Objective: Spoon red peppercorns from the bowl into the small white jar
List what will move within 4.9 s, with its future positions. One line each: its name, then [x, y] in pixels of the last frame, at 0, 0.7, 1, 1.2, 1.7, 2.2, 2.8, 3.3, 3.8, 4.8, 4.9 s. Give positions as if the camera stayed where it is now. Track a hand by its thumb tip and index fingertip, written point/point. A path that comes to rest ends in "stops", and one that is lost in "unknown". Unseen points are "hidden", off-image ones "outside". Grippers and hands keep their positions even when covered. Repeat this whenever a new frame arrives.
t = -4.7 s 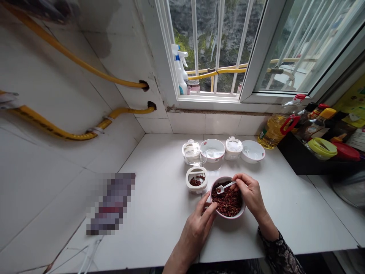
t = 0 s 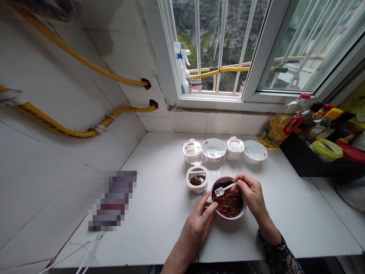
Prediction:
small white plastic spoon: [226, 188] [224, 191] [228, 188] [229, 189] [226, 193] [226, 193] [227, 192] [213, 176] [231, 185] stops
right hand: [236, 179]/[232, 182] [234, 180]/[232, 184] [239, 179]/[236, 182] [242, 181]/[236, 183] [236, 188]/[229, 191] [237, 185]/[232, 188] [239, 184]/[236, 185] [224, 178]/[217, 178] [240, 180]/[234, 183] [239, 178]/[235, 181] [239, 177]/[235, 179]

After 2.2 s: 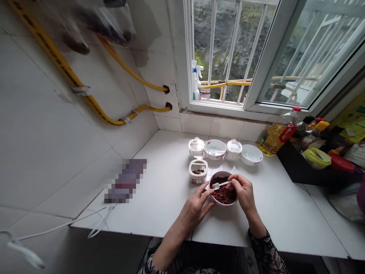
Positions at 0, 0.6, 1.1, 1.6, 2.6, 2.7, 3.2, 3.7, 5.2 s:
small white plastic spoon: [221, 184] [222, 183] [211, 166] [226, 177] [224, 180] [225, 179] [208, 167] [220, 179] [207, 169]
right hand: [231, 178]/[227, 181] [233, 177]/[230, 179] [220, 168]/[214, 168] [234, 172]/[229, 175] [234, 172]/[231, 175] [234, 172]/[231, 174] [219, 171]/[213, 170] [228, 173]/[223, 177] [218, 171]/[212, 171]

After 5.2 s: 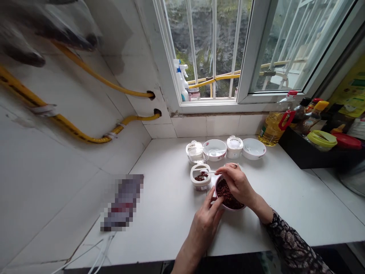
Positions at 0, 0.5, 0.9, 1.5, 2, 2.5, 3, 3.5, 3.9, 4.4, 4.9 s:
small white plastic spoon: [211, 173] [226, 182] [227, 182] [227, 182] [226, 174] [220, 168] [227, 180] [229, 178] [216, 166] [229, 178] [228, 181]
right hand: [223, 172]/[217, 174] [234, 174]/[230, 179] [234, 173]/[231, 178] [235, 174]/[232, 177] [237, 167]/[233, 168] [234, 167]/[227, 168] [235, 172]/[230, 178] [237, 170]/[234, 173] [228, 165]/[223, 166] [237, 170]/[233, 175] [236, 173]/[232, 178]

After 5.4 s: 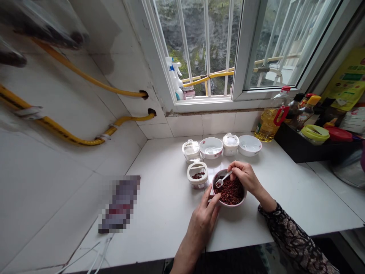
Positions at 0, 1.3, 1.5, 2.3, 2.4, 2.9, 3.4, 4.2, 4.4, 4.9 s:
small white plastic spoon: [224, 178] [221, 171] [208, 166] [224, 181] [224, 182] [223, 182] [224, 179] [205, 173] [221, 171] [223, 179]
right hand: [232, 170]/[228, 174] [231, 164]/[228, 166] [220, 165]/[215, 167] [231, 172]/[228, 177] [232, 172]/[228, 176] [229, 174]/[225, 179] [232, 170]/[228, 173] [216, 172]/[210, 176] [232, 165]/[226, 167] [231, 170]/[227, 175]

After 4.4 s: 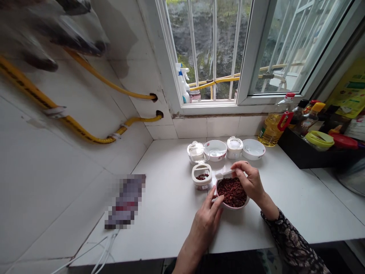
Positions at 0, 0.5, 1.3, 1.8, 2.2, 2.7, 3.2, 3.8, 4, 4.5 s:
small white plastic spoon: [225, 174] [227, 181] [228, 180] [216, 167] [222, 172] [227, 182] [229, 179] [227, 183] [229, 180] [230, 179]
right hand: [236, 168]/[230, 170] [234, 172]/[231, 178] [236, 172]/[233, 174] [229, 164]/[225, 165] [233, 167]/[227, 169] [233, 172]/[230, 178] [237, 170]/[233, 174] [233, 173]/[230, 178] [236, 172]/[233, 176] [238, 170]/[234, 172]

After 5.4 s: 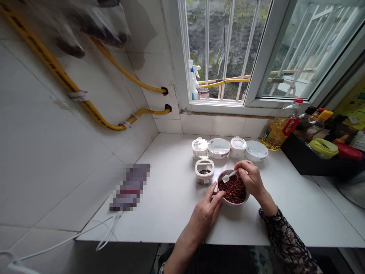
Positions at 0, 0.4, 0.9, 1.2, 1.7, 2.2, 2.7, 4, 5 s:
small white plastic spoon: [229, 176] [226, 181] [229, 178] [230, 177] [217, 164] [232, 175] [230, 180] [230, 179] [227, 180]
right hand: [238, 168]/[235, 172] [234, 172]/[231, 177] [238, 170]/[233, 172] [239, 170]/[235, 171] [229, 164]/[224, 164] [242, 166]/[238, 170] [237, 171]/[234, 175] [237, 170]/[234, 176] [236, 173]/[232, 175]

